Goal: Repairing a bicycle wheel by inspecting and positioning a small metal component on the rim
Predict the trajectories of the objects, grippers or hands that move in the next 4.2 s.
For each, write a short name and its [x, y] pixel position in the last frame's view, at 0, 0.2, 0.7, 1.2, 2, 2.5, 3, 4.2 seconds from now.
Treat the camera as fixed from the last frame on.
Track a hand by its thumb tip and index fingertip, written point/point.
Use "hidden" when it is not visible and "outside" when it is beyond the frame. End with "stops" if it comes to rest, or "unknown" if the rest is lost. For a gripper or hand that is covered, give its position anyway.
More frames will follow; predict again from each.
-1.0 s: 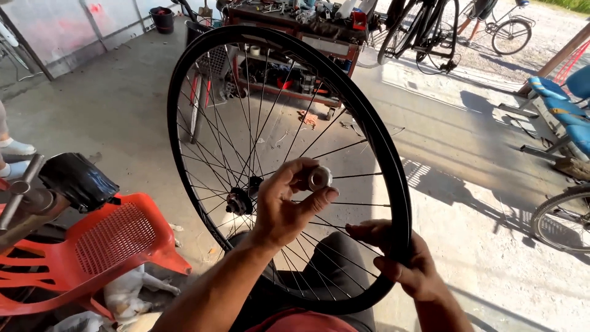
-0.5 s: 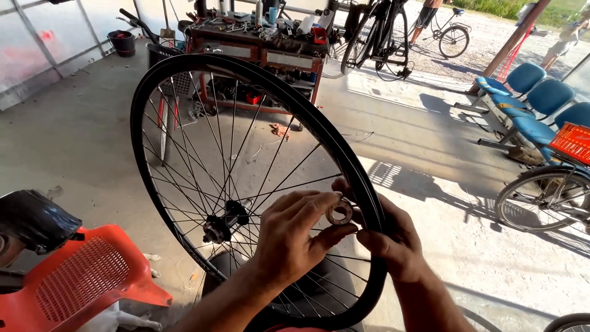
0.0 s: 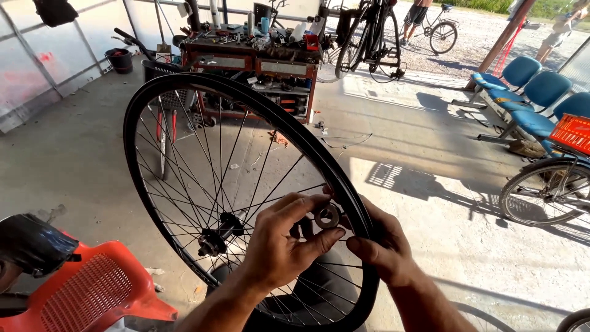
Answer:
small round metal spoke wrench: [327, 216] [327, 216] [330, 215] [321, 223] [320, 226] [319, 223] [321, 226] [308, 215]
left hand: [340, 232]/[331, 194] [345, 233]/[331, 197] [324, 226]/[328, 203] [319, 229]/[306, 211] [314, 235]/[318, 215] [323, 235]/[321, 206] [325, 230]/[317, 213] [308, 225]/[308, 207]
right hand: [352, 244]/[332, 190] [351, 244]/[331, 193] [350, 244]/[336, 210] [342, 245]/[332, 230] [337, 252]/[319, 234] [340, 249]/[320, 216] [333, 245]/[318, 225] [331, 245]/[327, 190]

